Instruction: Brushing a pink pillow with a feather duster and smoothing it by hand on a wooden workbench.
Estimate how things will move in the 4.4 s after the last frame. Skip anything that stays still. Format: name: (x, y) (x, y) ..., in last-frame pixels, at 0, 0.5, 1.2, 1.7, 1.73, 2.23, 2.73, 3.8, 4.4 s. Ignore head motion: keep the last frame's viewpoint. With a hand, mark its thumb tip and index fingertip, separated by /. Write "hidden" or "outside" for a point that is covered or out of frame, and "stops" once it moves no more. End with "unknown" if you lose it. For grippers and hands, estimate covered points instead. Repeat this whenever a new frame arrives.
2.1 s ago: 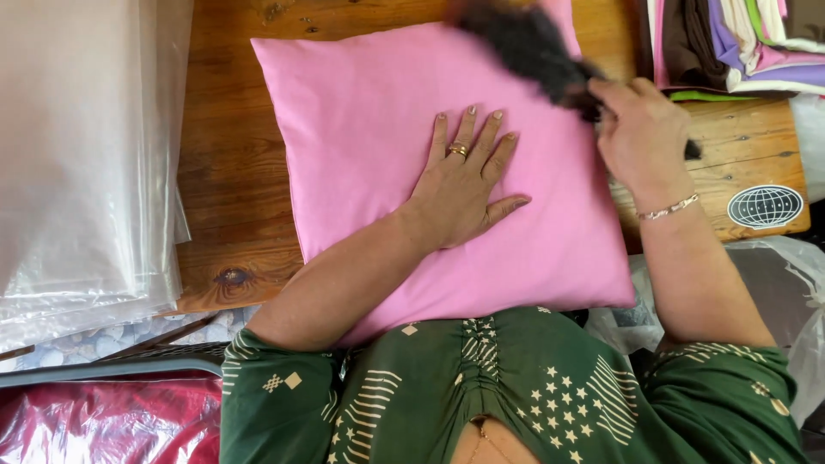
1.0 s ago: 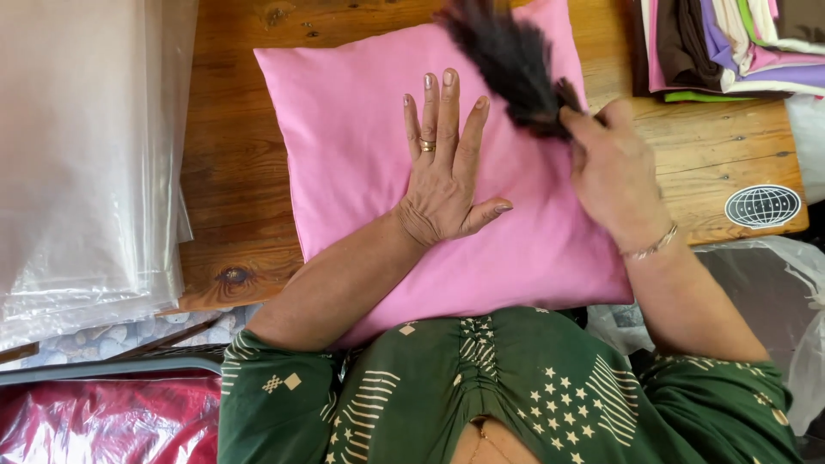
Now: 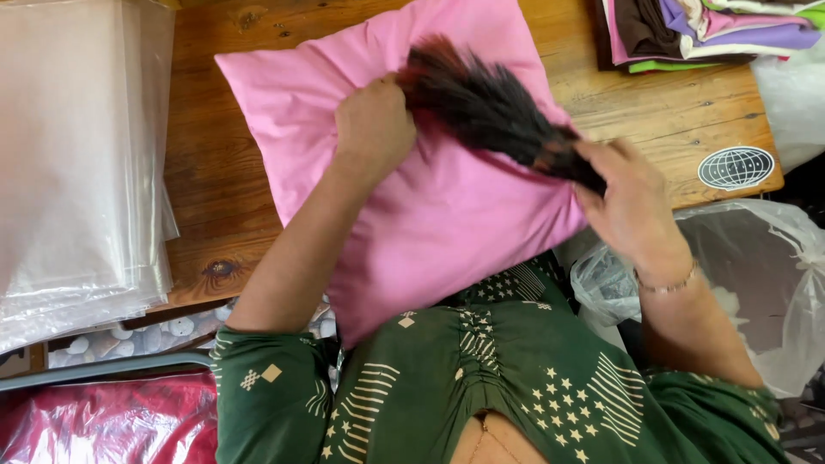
pink pillow: (412, 161) (441, 149) (430, 145) (430, 145) (430, 145) (430, 145) (430, 145) (421, 151) (411, 130)
dark feather duster: (509, 122) (491, 124) (465, 126) (532, 57) (495, 78) (574, 53) (583, 44) hidden (481, 72)
left hand: (397, 108)/(396, 101) (422, 103)/(389, 84) (464, 137)/(416, 86) (445, 131)/(396, 70) (435, 131)/(385, 64) (436, 134)/(393, 65) (442, 126)/(400, 74) (422, 113)/(389, 97) (436, 131)/(401, 83)

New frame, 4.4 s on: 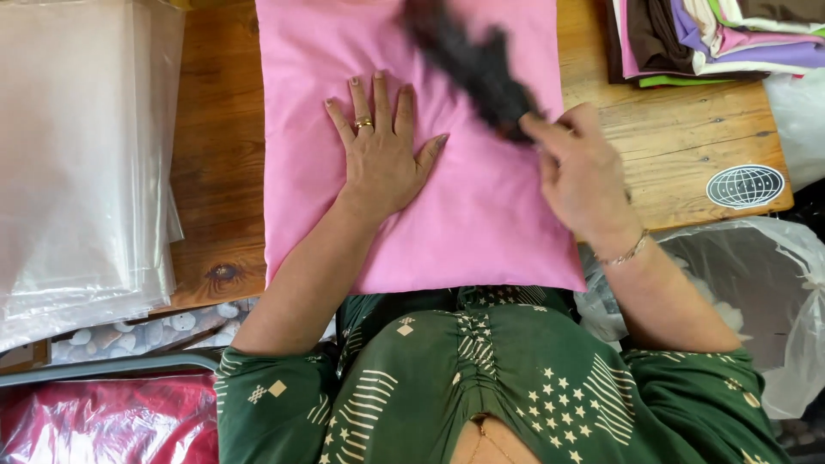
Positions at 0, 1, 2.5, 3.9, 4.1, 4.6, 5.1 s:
pink pillow: (416, 142) (416, 142) (416, 142) (416, 142) (416, 142) (431, 153) (440, 151)
dark feather duster: (490, 84) (590, 67) (623, 98) (464, 131) (556, 53) (495, 139) (496, 96)
left hand: (443, 141)/(409, 91) (441, 140)/(409, 90) (460, 181)/(435, 116) (435, 166)/(389, 101) (438, 163)/(397, 104) (445, 178)/(403, 123) (450, 134)/(435, 81)
right hand: (547, 151)/(524, 127) (612, 126)/(610, 99) (649, 155)/(651, 134) (536, 162)/(514, 144) (609, 104)/(600, 81) (567, 201)/(562, 156) (576, 157)/(569, 130)

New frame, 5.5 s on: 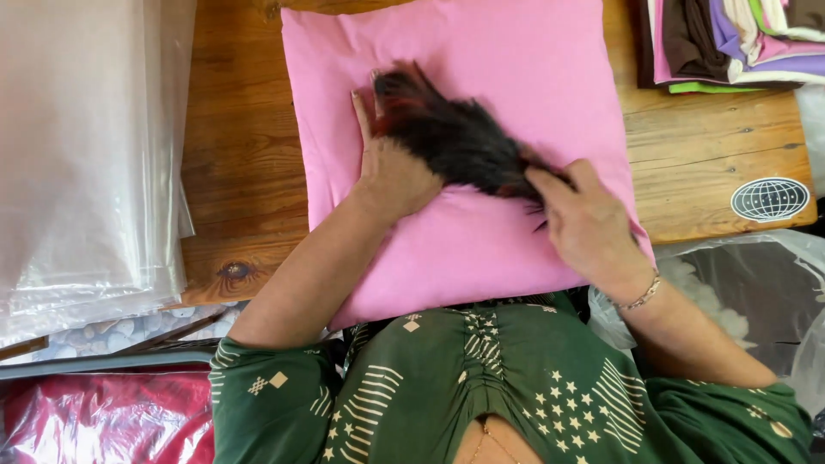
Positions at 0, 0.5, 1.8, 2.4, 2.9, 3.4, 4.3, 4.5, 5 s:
dark feather duster: (480, 152) (472, 166) (527, 36) (592, 65) (558, 104) (554, 107) (546, 112) (554, 98) (496, 127)
left hand: (460, 149)/(442, 91) (471, 152)/(431, 83) (476, 171)/(430, 82) (477, 151)/(436, 86) (412, 87)/(403, 101) (478, 127)/(444, 102) (461, 176)/(423, 118) (485, 145)/(455, 88) (480, 152)/(465, 95)
right hand: (559, 191)/(541, 163) (572, 187)/(543, 158) (577, 88)/(556, 53) (616, 131)/(629, 111) (632, 181)/(631, 141) unknown

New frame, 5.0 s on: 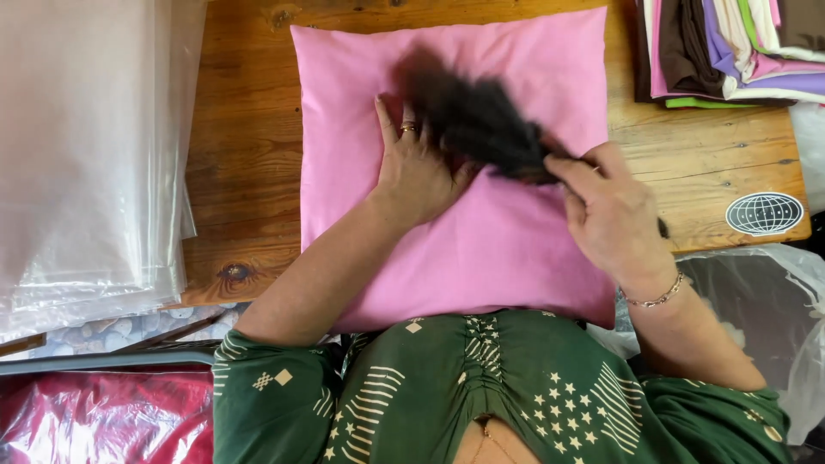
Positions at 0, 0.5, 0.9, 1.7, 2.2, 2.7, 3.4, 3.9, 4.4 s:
pink pillow: (455, 173) (455, 173) (455, 173) (460, 138) (460, 150) (460, 150) (460, 150) (454, 155) (453, 175)
dark feather duster: (496, 135) (493, 141) (559, 99) (517, 96) (494, 94) (478, 131) (634, 67) (533, 154) (524, 49)
left hand: (480, 160)/(466, 104) (486, 160)/(456, 103) (467, 143)/(430, 80) (415, 96)/(404, 129) (472, 164)/(426, 99) (469, 178)/(442, 138) (475, 173)/(445, 109) (432, 139)/(418, 142) (510, 178)/(483, 175)
right hand: (583, 178)/(563, 152) (573, 184)/(560, 157) (591, 178)/(616, 133) unknown

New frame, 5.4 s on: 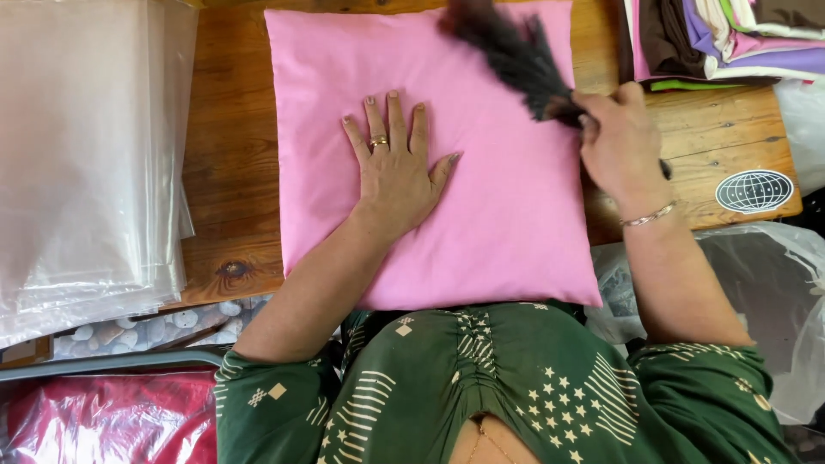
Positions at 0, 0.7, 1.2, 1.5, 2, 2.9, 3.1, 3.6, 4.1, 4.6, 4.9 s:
pink pillow: (431, 157) (431, 157) (431, 157) (429, 161) (450, 169) (450, 169) (450, 169) (450, 169) (445, 166) (446, 82) (446, 82)
dark feather duster: (531, 71) (568, 62) (584, 50) (496, 152) (504, 129) (563, 68) (579, 74) (604, 59) (607, 87) (607, 87) (611, 58)
left hand: (455, 158)/(419, 108) (459, 162)/(422, 109) (456, 160)/(421, 108) (425, 159)/(416, 146) (437, 146)/(423, 92) (430, 142)/(402, 92) (431, 104)/(396, 55) (421, 127)/(391, 75) (392, 168)/(374, 109) (436, 104)/(392, 29) (449, 136)/(430, 77)
right hand: (586, 125)/(575, 104) (600, 127)/(592, 102) (609, 99)/(610, 80) (538, 212)/(555, 155) (570, 200)/(559, 176) (611, 120)/(600, 96) (619, 136)/(614, 104) (617, 120)/(629, 82) (529, 150)/(521, 120) (494, 144)/(528, 76) (602, 118)/(633, 83)

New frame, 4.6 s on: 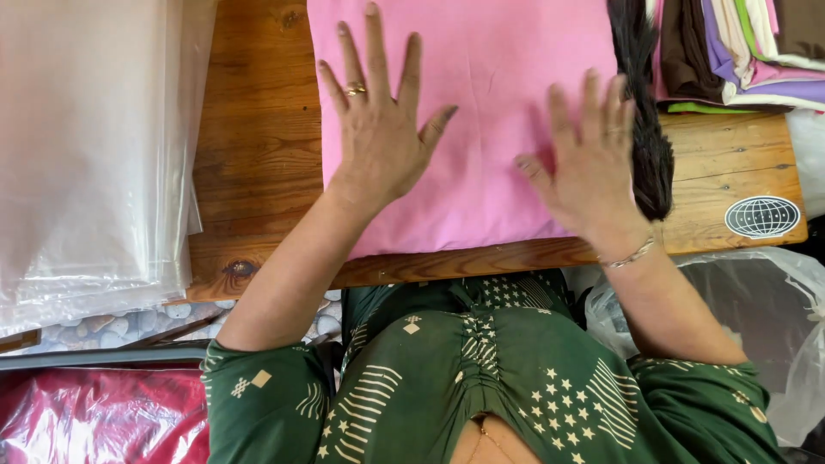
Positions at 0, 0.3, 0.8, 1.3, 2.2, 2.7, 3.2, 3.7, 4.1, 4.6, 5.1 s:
pink pillow: (470, 110) (470, 110) (470, 110) (470, 110) (470, 110) (497, 107) (493, 124) (544, 80) stops
dark feather duster: (642, 110) (634, 74) (715, 72) (486, 63) (446, 125) (577, 16) (572, 19) (609, 18) (512, 84) (489, 99) (486, 93)
left hand: (457, 111)/(418, 34) (467, 144)/(451, 83) (507, 170)/(491, 102) (521, 223)/(520, 143) (522, 202)/(509, 137) (441, 110)/(404, 54) (383, 71)/(357, 92) (491, 228)/(460, 218) (487, 138)/(435, 62) (475, 187)/(449, 123) (539, 187)/(529, 122)
right hand: (515, 156)/(551, 88) (620, 134)/(654, 100) (707, 141)/(725, 112) (550, 75)/(535, 63) (514, 118)/(493, 102) (599, 74)/(639, 54) (619, 79)/(625, 56) (645, 64)/(652, 35) (578, 97)/(558, 78) (555, 110)/(541, 93) (562, 100)/(546, 77)

